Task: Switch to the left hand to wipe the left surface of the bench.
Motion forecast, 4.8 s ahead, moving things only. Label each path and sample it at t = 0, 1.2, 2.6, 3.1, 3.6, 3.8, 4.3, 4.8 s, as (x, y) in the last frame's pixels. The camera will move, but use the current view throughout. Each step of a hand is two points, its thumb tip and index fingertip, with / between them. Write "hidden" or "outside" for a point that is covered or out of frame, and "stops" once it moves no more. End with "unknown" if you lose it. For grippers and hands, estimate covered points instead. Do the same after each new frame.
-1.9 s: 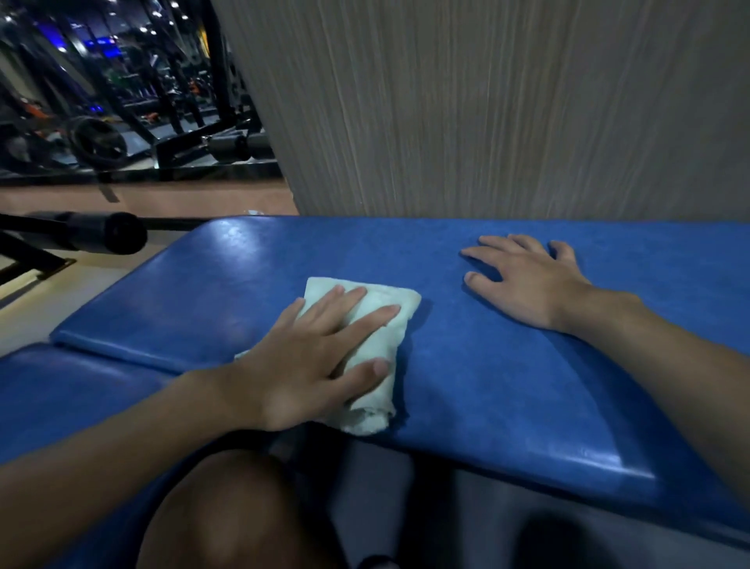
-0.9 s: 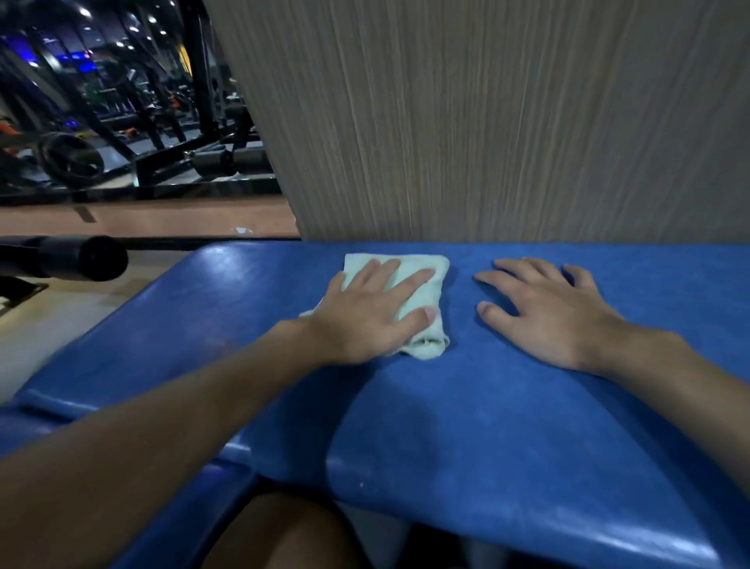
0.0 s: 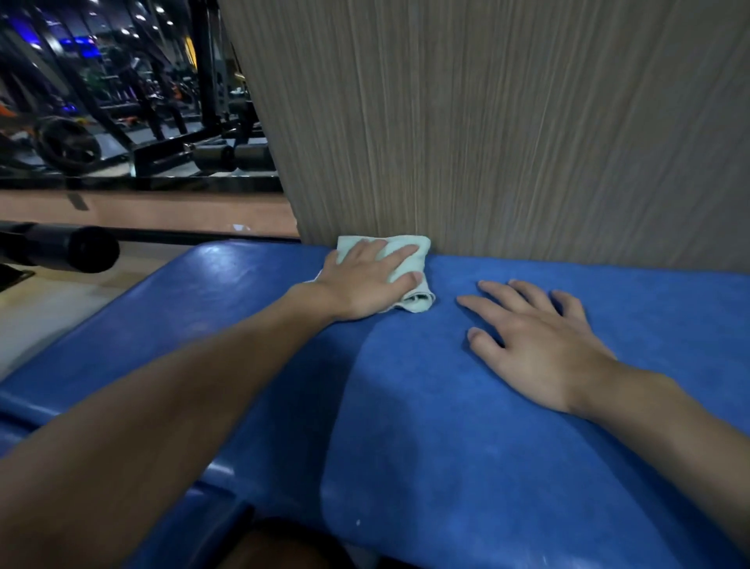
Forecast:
pale green cleaning cloth: (382, 271) (352, 295) (242, 416) (322, 267) (234, 387) (230, 381) (299, 267) (191, 389)
left hand: (416, 275)/(414, 247) (386, 301)/(386, 265) (264, 442)/(297, 356) (351, 268)/(353, 241) (255, 402)/(282, 336) (250, 392)/(282, 333) (323, 270)/(329, 244) (214, 405)/(249, 340)
right hand: (473, 324)/(459, 293) (441, 329)/(435, 292) (401, 320)/(404, 287) (373, 325)/(374, 289) (375, 327)/(376, 294) (344, 320)/(343, 282) (341, 322)/(342, 289) (338, 315)/(327, 281)

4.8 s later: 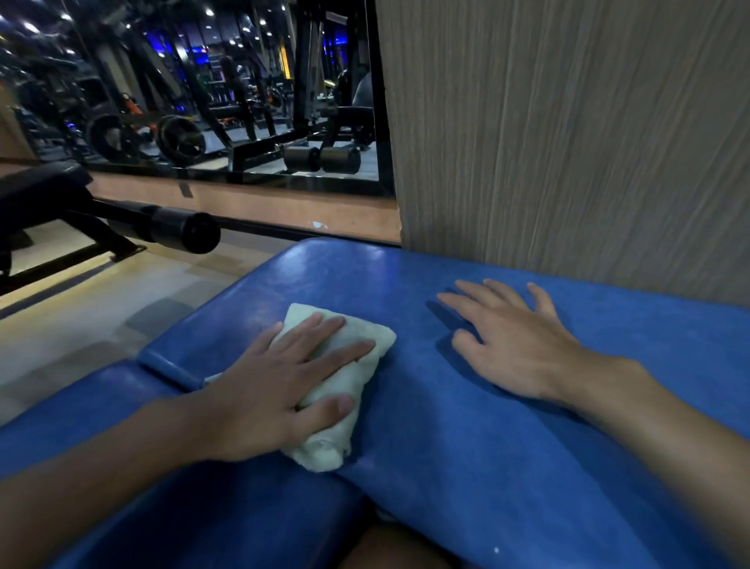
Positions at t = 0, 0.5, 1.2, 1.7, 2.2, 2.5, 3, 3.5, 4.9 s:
pale green cleaning cloth: (325, 379) (389, 260) (296, 343) (356, 267) (269, 354) (326, 270) (276, 316) (294, 283) (318, 254)
left hand: (347, 398)/(373, 340) (416, 261)/(416, 240) (319, 357)/(339, 311) (382, 271)/(384, 246) (285, 366)/(310, 318) (349, 275)/(357, 249) (295, 327)/(314, 290) (311, 285)/(320, 258) (347, 252)/(343, 233)
right hand: (454, 327)/(440, 291) (431, 329)/(428, 295) (409, 320)/(409, 285) (407, 321)/(408, 292) (391, 306)/(393, 280) (382, 317)/(384, 287) (381, 316)/(385, 290) (353, 319)/(354, 289) (355, 317)/(356, 289)

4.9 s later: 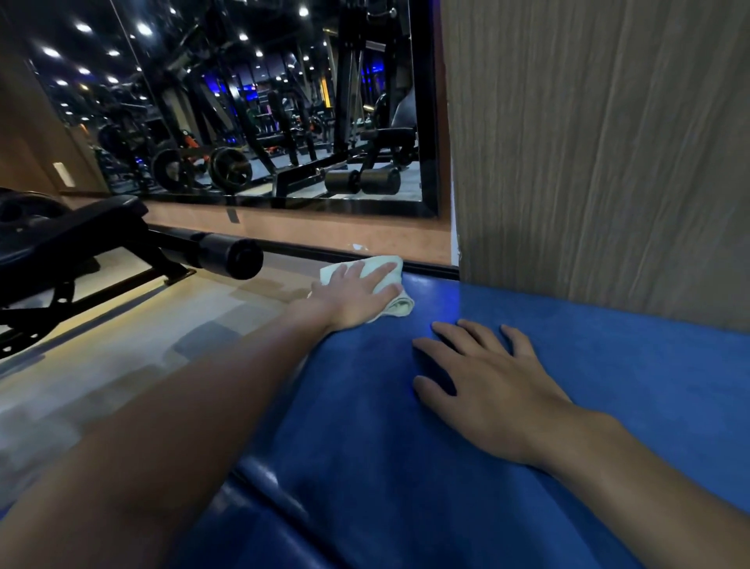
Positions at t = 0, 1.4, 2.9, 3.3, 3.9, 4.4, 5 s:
pale green cleaning cloth: (366, 286) (382, 291) (548, 325) (684, 351) outside outside hidden
left hand: (399, 285)/(393, 262) (360, 341)/(356, 315) (643, 306)/(607, 290) outside/(741, 289) outside unknown
right hand: (417, 372)/(413, 333) (471, 361)/(451, 330) outside outside unknown

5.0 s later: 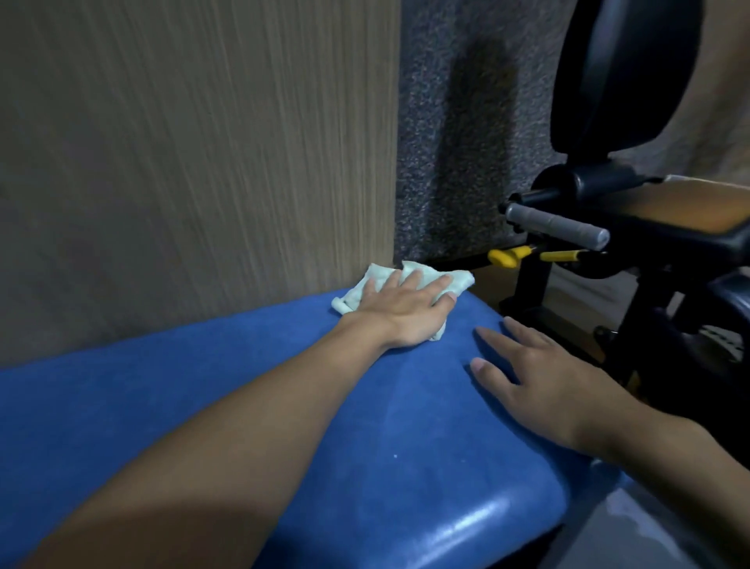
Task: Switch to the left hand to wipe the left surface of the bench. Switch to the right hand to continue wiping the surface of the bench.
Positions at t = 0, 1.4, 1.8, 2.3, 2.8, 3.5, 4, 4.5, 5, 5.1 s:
pale green cleaning cloth: (404, 296) (276, 368) (155, 400) outside outside outside hidden hidden outside outside
left hand: (448, 293)/(448, 274) (317, 370)/(335, 333) (196, 397)/(228, 353) outside/(20, 396) outside outside outside outside outside outside
right hand: (470, 358)/(474, 325) (354, 391)/(366, 346) (252, 419)/(274, 366) outside/(21, 434) outside outside outside outside outside outside

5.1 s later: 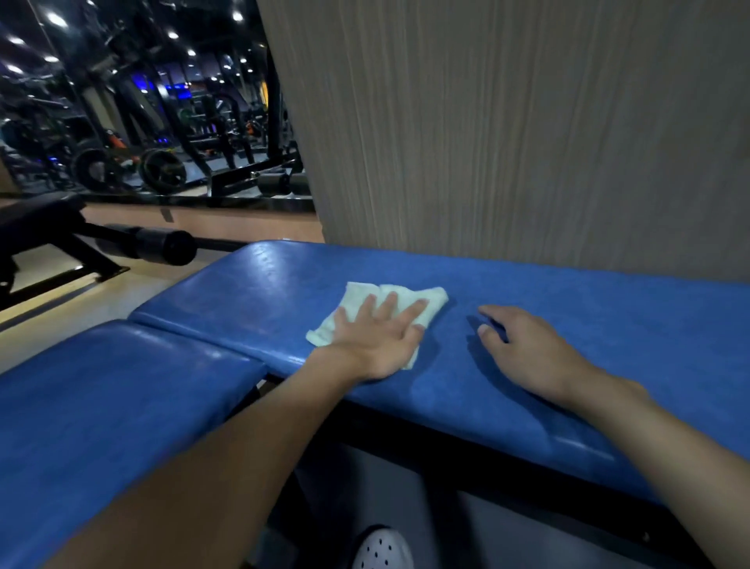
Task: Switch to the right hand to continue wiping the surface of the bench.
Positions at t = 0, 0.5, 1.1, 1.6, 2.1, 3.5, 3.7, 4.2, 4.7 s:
pale green cleaning cloth: (381, 321) (401, 325) (533, 344) (713, 385) outside outside outside (539, 395) (503, 375)
left hand: (415, 323)/(420, 297) (327, 309)/(337, 297) (400, 327)/(405, 302) (543, 348)/(546, 318) outside (661, 400)/(656, 356) (593, 385)/(589, 344) (472, 329)/(489, 312) (537, 372)/(527, 329)
right hand: (478, 326)/(475, 312) (361, 314)/(372, 298) (485, 342)/(482, 317) (646, 373)/(634, 341) outside outside (722, 399)/(724, 367) (530, 341)/(532, 319) (641, 379)/(639, 371)

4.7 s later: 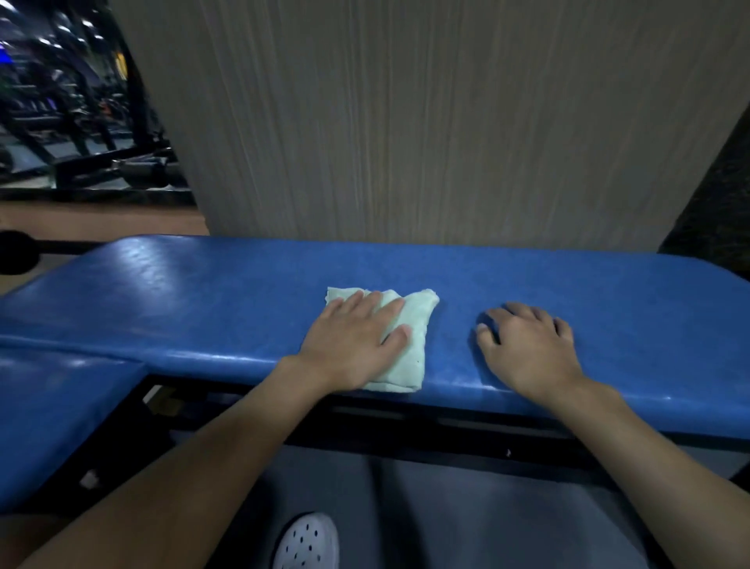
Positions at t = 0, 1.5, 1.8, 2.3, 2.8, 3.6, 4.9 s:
pale green cleaning cloth: (382, 337) outside outside (24, 312) (122, 315) (201, 339) (326, 353)
left hand: (404, 328)/(401, 297) outside/(21, 293) outside/(35, 286) (18, 338)/(56, 286) (117, 340)/(150, 294) (202, 376)/(226, 311) (325, 396)/(345, 323)
right hand: (480, 324)/(482, 319) (133, 326)/(157, 306) (133, 330)/(163, 312) (135, 327)/(159, 309) (180, 321)/(181, 326) (322, 316)/(328, 294) (461, 322)/(451, 309)

